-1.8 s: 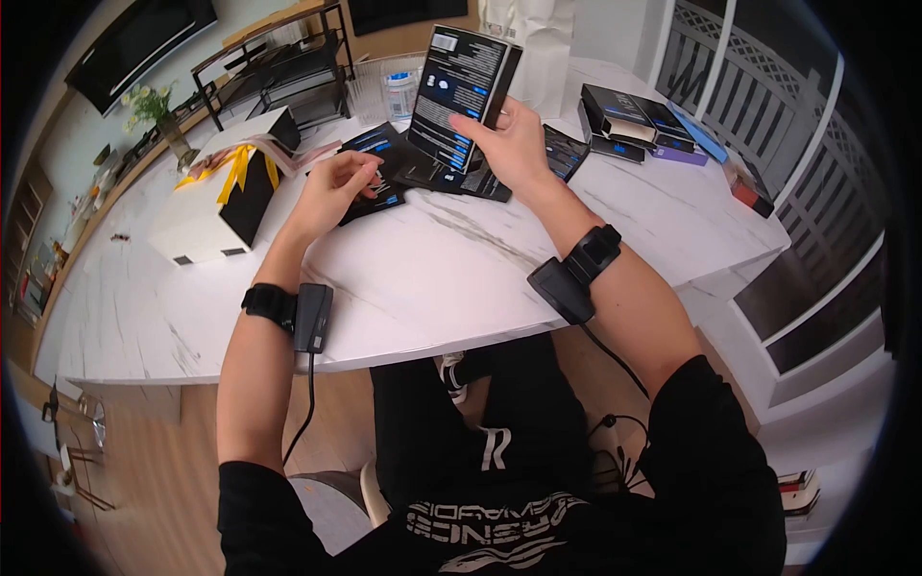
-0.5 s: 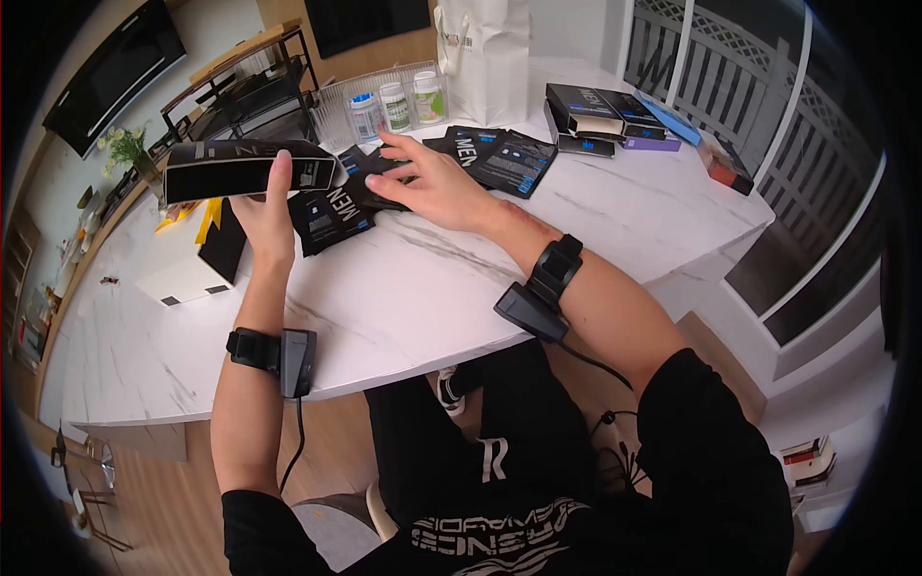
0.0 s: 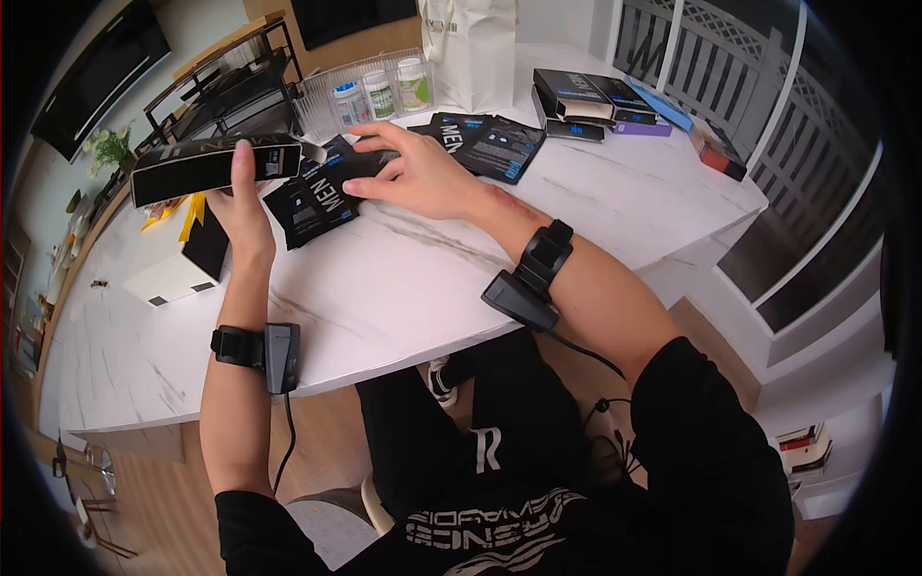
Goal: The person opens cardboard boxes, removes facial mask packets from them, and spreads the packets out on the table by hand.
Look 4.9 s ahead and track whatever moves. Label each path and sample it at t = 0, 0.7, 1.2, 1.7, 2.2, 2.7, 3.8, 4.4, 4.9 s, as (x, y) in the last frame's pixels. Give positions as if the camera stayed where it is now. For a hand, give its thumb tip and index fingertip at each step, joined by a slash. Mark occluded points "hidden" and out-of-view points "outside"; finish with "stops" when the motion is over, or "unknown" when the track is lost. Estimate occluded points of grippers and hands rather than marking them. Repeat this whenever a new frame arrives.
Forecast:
black cardboard facial mask box: (216, 167) (205, 167) (234, 160) (270, 158) (295, 142) (343, 100) (436, 72) (519, 34) (415, 92)
left hand: (240, 147)/(234, 140) (209, 151)/(209, 150) (227, 149)/(255, 137) (281, 154)/(277, 148) (349, 175)/(284, 137) (315, 152)/(297, 113) (309, 163)/(311, 155) (319, 170)/(315, 159) (345, 182)/(312, 137)
right hand: (353, 192)/(358, 131) (364, 183)/(373, 129) (349, 183)/(346, 132) (354, 161)/(349, 148) (341, 209)/(325, 134) (385, 111)/(377, 100) (442, 63)/(445, 59) (499, 31)/(506, 19) (421, 77)/(413, 71)

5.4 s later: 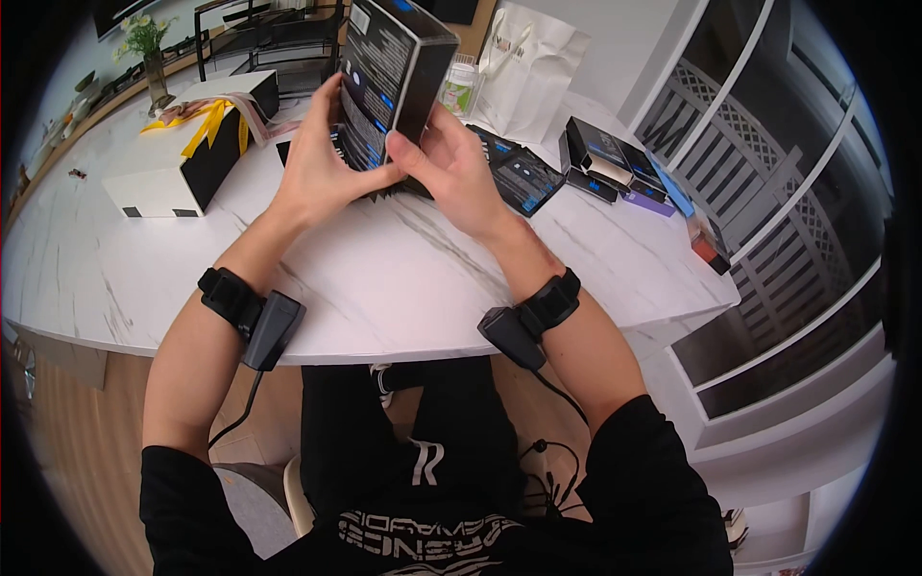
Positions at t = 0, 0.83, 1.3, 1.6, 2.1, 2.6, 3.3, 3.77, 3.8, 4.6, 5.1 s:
black cardboard facial mask box: (392, 84) (303, 75) (275, 74) (309, 79) (334, 83) (362, 80) (338, 83) (379, 64) (389, 64) (537, 86) (575, 85)
left hand: (401, 171)/(345, 76) (354, 112)/(299, 81) (337, 101)/(286, 82) (353, 118)/(309, 82) (381, 146)/(322, 82) (384, 155)/(333, 75) (381, 156)/(328, 77) (384, 148)/(312, 56) (386, 150)/(315, 54) (362, 113)/(320, 73) (379, 197)/(360, 133)
right hand: (392, 136)/(392, 92) (433, 116)/(440, 105) (427, 124)/(433, 109) (410, 141)/(408, 117) (395, 174)/(396, 94) (392, 168)/(402, 104) (393, 173)/(401, 105) (395, 176)/(399, 117) (393, 177)/(397, 119) (530, 87)/(535, 75) (572, 93)/(573, 90)

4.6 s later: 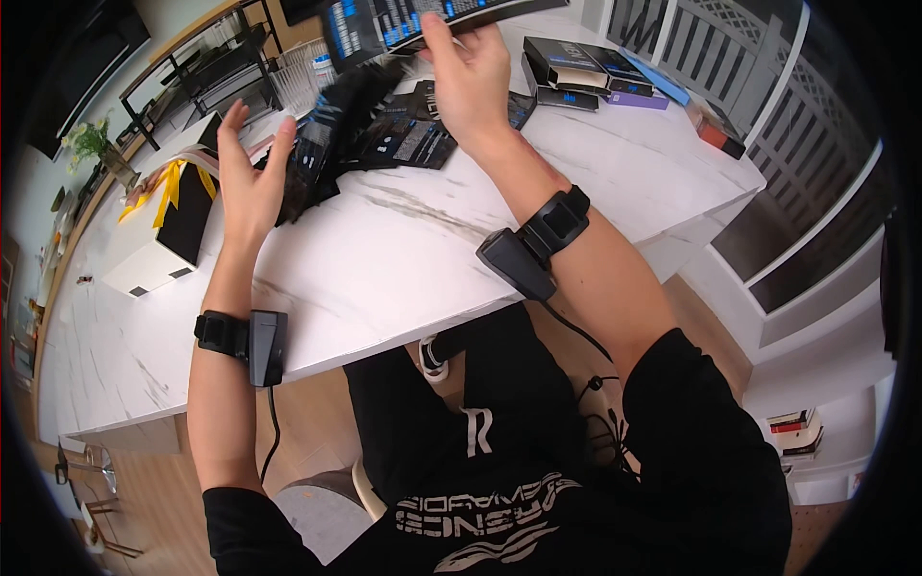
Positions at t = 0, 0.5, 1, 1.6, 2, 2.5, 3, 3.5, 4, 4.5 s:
black cardboard facial mask box: (432, 17) (482, 1) (476, 22) outside outside (606, 48) stops
bunch of black facial mask packets: (329, 132) (340, 138) (312, 152) (317, 147) (312, 144) (315, 139) (320, 138) (326, 140) (326, 142) (316, 127)
black MEN facial mask packet: hidden hidden (387, 92) (413, 160) (413, 160) (413, 160) (405, 155) (389, 142) (371, 154) (378, 135)
left hand: (283, 121)/(235, 103) (338, 188)/(301, 137) (324, 184)/(286, 146) (327, 193)/(282, 145) (313, 172)/(276, 149) (293, 150)/(273, 151) (292, 147)/(281, 142) (325, 182)/(293, 145) (327, 188)/(296, 146) (290, 147)/(286, 140)
right hand: (430, 22)/(435, 7) (484, 9)/(491, 7) (485, 20)/(477, 42) (536, 9)/(544, 24) outside/(573, 18) (600, 40)/(624, 39) (439, 171)/(442, 102) (396, 124)/(412, 79) (389, 132)/(395, 104) (378, 90)/(385, 85)

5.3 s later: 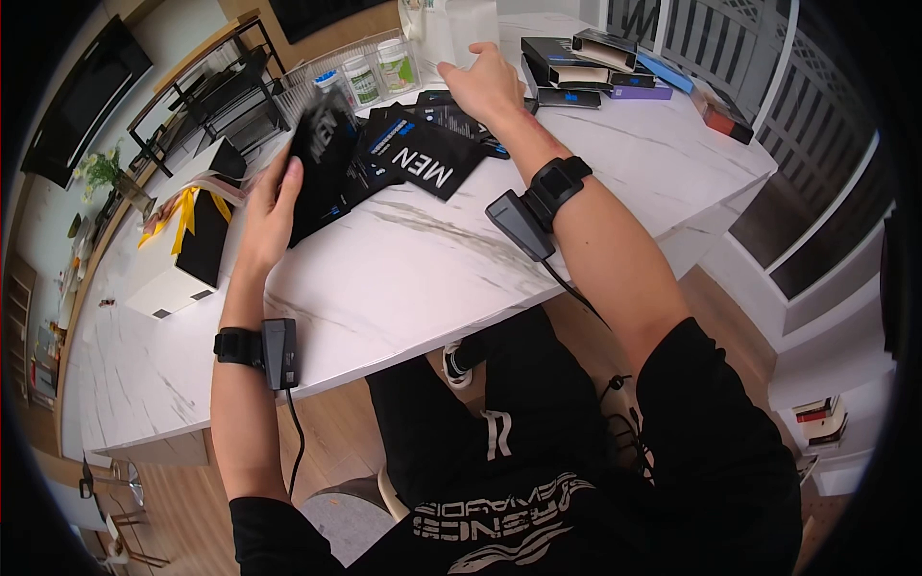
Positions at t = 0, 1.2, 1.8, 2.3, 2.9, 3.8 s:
bunch of black facial mask packets: (320, 161) (343, 186) (375, 135) (382, 182) (368, 199) (333, 208)
black MEN facial mask packet: (428, 158) (408, 215) hidden hidden hidden hidden
left hand: (288, 159)/(284, 150) (335, 193)/(303, 144) (334, 200)/(310, 165) (306, 198)/(293, 172) (229, 173)/(205, 165) (286, 177)/(290, 192)
right hand: (443, 64)/(478, 55) (360, 168)/(355, 116) (425, 49)/(428, 43) (437, 93)/(433, 74) (390, 200)/(385, 124) (385, 188)/(371, 143)

